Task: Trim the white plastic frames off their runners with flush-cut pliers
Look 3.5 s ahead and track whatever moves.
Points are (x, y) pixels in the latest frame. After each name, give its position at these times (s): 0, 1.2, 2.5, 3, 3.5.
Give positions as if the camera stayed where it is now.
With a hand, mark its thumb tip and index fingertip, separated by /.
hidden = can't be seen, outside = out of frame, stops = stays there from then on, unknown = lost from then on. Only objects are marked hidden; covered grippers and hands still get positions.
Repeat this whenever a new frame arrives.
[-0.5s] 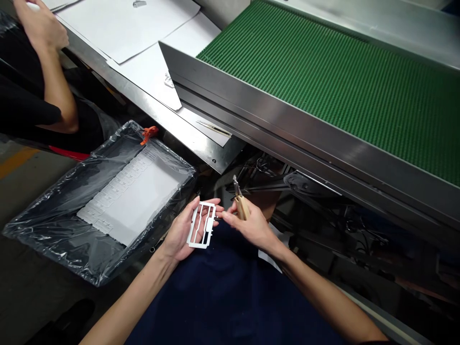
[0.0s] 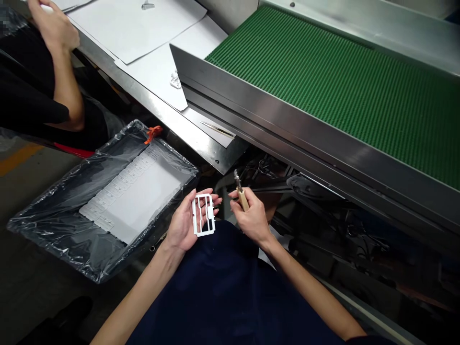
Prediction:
white plastic frame: (203, 215) (196, 198) (172, 169) (149, 101) (178, 68)
flush-cut pliers with tan handles: (241, 194) (223, 183) (201, 163) (198, 144) (199, 144)
left hand: (197, 192)/(211, 191) (186, 184)/(192, 188) (166, 170)/(172, 156) (153, 101)/(151, 99) (184, 72)/(181, 65)
right hand: (232, 201)/(232, 198) (212, 194)/(214, 195) (184, 174)/(191, 172) (193, 148)/(201, 137) (197, 147)/(203, 136)

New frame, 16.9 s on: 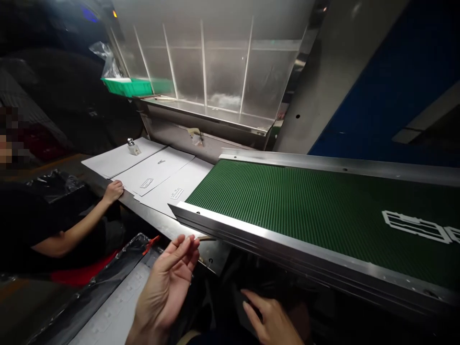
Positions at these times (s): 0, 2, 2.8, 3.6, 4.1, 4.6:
white plastic frame: (415, 226) (408, 242) (225, 310) (228, 310) (229, 301) (226, 310)
left hand: (189, 249)/(187, 241) (403, 239)/(394, 227) (218, 316)/(222, 284) (224, 314)/(227, 283) (233, 297)/(234, 281) (216, 291)/(214, 302)
right hand: (246, 304)/(238, 291) outside (241, 313)/(234, 320) (245, 313)/(237, 317) (235, 322)/(231, 337) (240, 326)/outside

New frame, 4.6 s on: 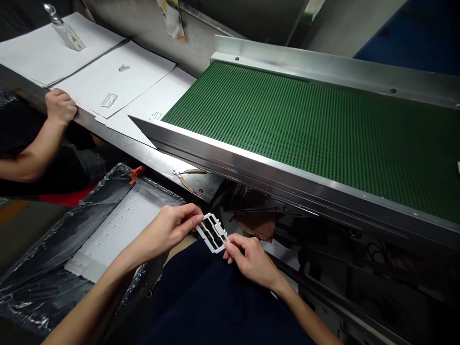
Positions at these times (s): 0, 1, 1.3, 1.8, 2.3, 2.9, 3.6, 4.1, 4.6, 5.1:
white plastic frame: (213, 233) (205, 246) (204, 249) (205, 253) (206, 255) (204, 256) (204, 260) (204, 260) (204, 259) (204, 264)
left hand: (202, 219)/(200, 227) (191, 235)/(188, 242) (189, 238)/(183, 246) unknown
right hand: (226, 243)/(225, 258) (223, 251)/(225, 267) (223, 255)/(226, 269) (223, 256)/(226, 272) (224, 258)/(227, 272) (222, 260)/(224, 273) (221, 261)/(223, 273) (218, 257)/(220, 268) stops

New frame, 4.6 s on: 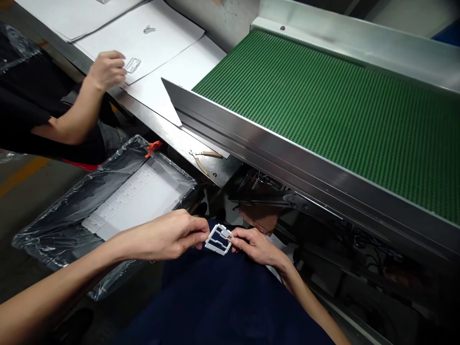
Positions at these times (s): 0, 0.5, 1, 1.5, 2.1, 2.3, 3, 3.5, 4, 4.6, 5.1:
flush-cut pliers with tan handles: (202, 158) (202, 158) (202, 158) (202, 158) (202, 158) (202, 158) (202, 158) (202, 158) (207, 167) (244, 231) (245, 236)
white plastic frame: (219, 240) (218, 244) (216, 244) (215, 245) (215, 244) (215, 244) (212, 241) (196, 247) (194, 248) (211, 246) (217, 248)
left hand: (209, 239)/(202, 249) (204, 245)/(195, 252) (202, 241)/(196, 249) (203, 243)/(196, 254) (197, 243)/(191, 245) (202, 236)/(195, 238) (204, 225)/(202, 232) (193, 228)/(193, 235) (195, 227)/(192, 235) (213, 226)/(209, 233) (220, 228)/(215, 234)
right hand: (232, 239)/(230, 249) (231, 241)/(231, 250) (230, 243)/(230, 251) (231, 243)/(230, 251) (230, 244)/(230, 253) (229, 243)/(230, 253) (224, 240)/(226, 250) (200, 178)/(208, 160) (208, 175)/(214, 165) (262, 242)/(250, 227) (266, 248)/(254, 229)

